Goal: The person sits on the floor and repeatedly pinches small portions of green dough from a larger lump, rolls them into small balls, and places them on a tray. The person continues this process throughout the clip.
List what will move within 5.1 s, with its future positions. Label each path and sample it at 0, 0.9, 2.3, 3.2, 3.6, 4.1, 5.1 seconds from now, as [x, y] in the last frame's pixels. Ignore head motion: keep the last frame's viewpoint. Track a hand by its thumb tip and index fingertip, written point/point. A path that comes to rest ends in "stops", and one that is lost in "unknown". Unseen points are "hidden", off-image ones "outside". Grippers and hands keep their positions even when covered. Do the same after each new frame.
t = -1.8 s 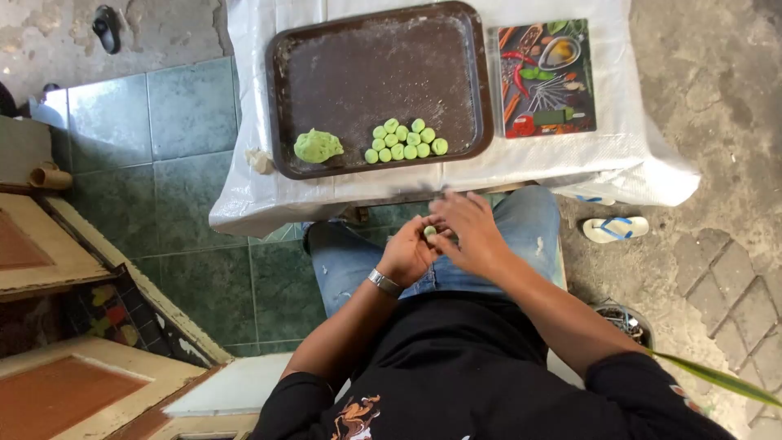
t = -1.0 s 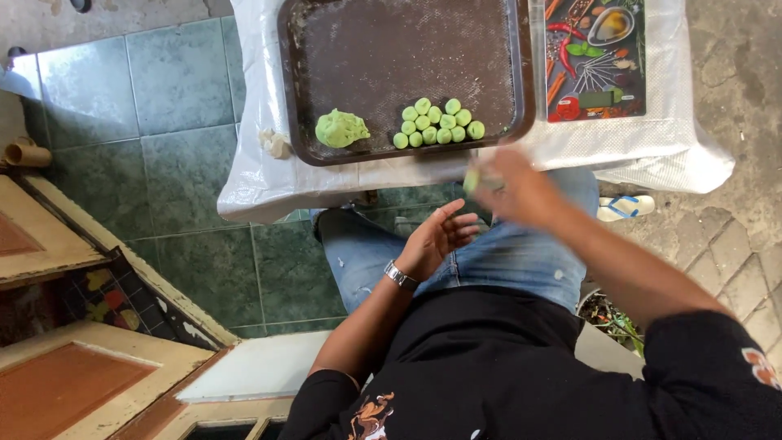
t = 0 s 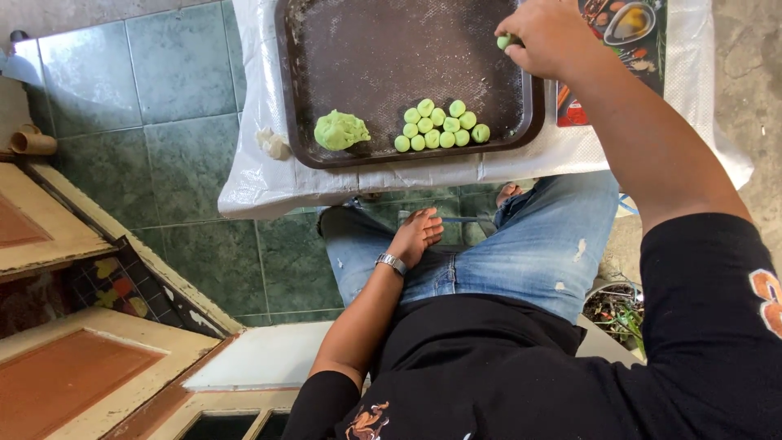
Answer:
small green dough ball: [480, 133] [480, 133] [451, 222] [455, 225] [450, 226] [455, 227] [461, 221]
left hand: [427, 208]/[436, 210] [424, 209]/[431, 206] [450, 216]/[449, 212] [451, 223]/[450, 215] [445, 221]/[450, 211] [448, 214]/[450, 210] [451, 215]/[452, 205]
right hand: [508, 46]/[500, 31] [481, 110]/[488, 99] [461, 225]/[453, 214] [459, 227]/[456, 219] [456, 227]/[451, 223] [457, 228]/[457, 216] [456, 221]/[457, 219]

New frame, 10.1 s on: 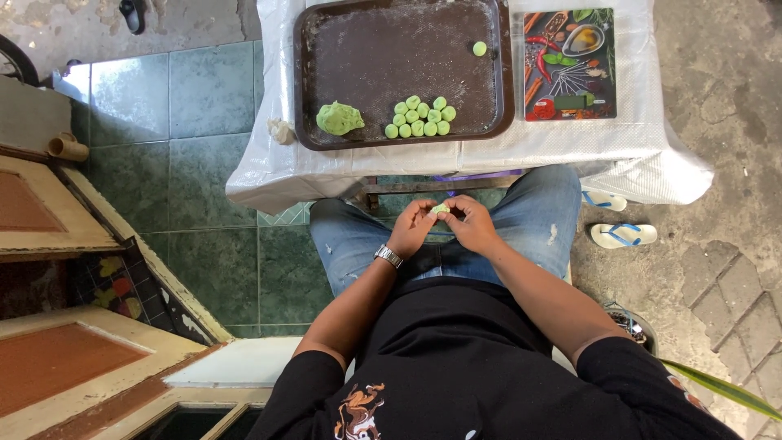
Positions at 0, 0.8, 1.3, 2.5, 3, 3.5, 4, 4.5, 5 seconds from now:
small green dough ball: [440, 210] [434, 213] [436, 216] [443, 213] [437, 213] [448, 215] [447, 213] [448, 209] [460, 213]
left hand: [434, 211]/[436, 205] [428, 213]/[433, 207] [432, 214]/[433, 214] [437, 216]/[437, 209] [430, 210]/[434, 204] [444, 214]/[445, 210] [440, 206]/[440, 202] [446, 209]/[443, 203] [459, 215]/[456, 204]
right hand: [438, 211]/[442, 211] [435, 220]/[438, 215] [435, 225]/[437, 210] [447, 215]/[444, 212] [441, 217]/[441, 209] [446, 220]/[456, 213] [445, 221]/[446, 208] [452, 209]/[449, 204] [465, 213]/[469, 210]

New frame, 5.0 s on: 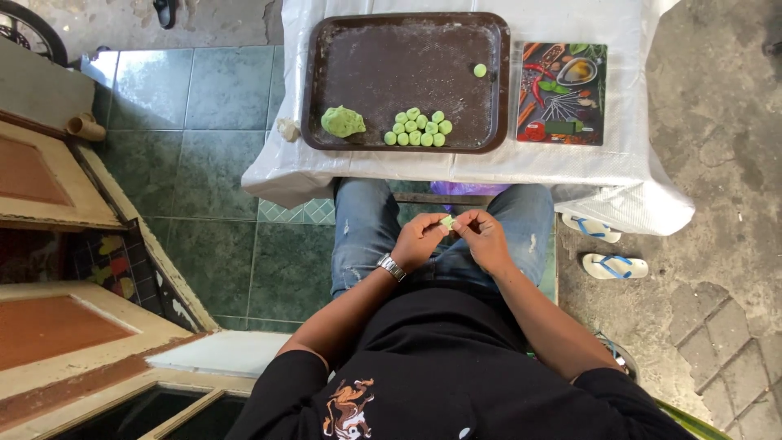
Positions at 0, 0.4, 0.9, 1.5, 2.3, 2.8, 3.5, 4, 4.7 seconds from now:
right hand: [451, 222]/[455, 220] [447, 234]/[453, 228] [443, 234]/[450, 225] [438, 237]/[446, 225] [442, 217]/[441, 215] [441, 222]/[446, 217] [456, 212]/[463, 209] [444, 221]/[446, 217] [435, 233]/[443, 216]

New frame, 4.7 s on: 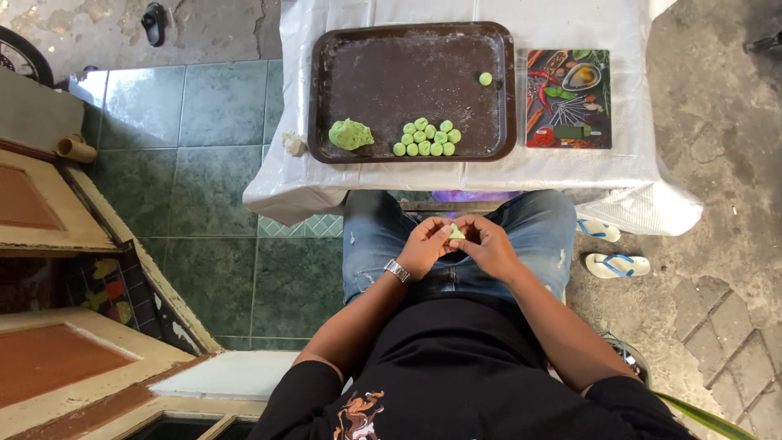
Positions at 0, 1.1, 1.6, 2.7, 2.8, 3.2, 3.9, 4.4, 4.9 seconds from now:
small green dough ball: [456, 232] [440, 229] [445, 234] [447, 228] [448, 228] [441, 230] [447, 230] stops

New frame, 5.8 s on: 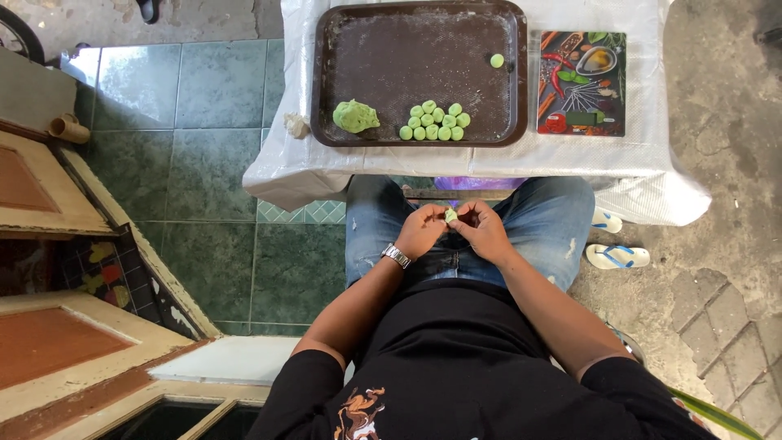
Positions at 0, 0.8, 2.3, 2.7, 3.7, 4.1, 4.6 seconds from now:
right hand: [451, 221]/[458, 215] [449, 223]/[451, 211] [449, 224]/[455, 213] [447, 228]/[448, 213] [452, 219]/[455, 220] [448, 226]/[455, 223] [438, 232]/[449, 217]

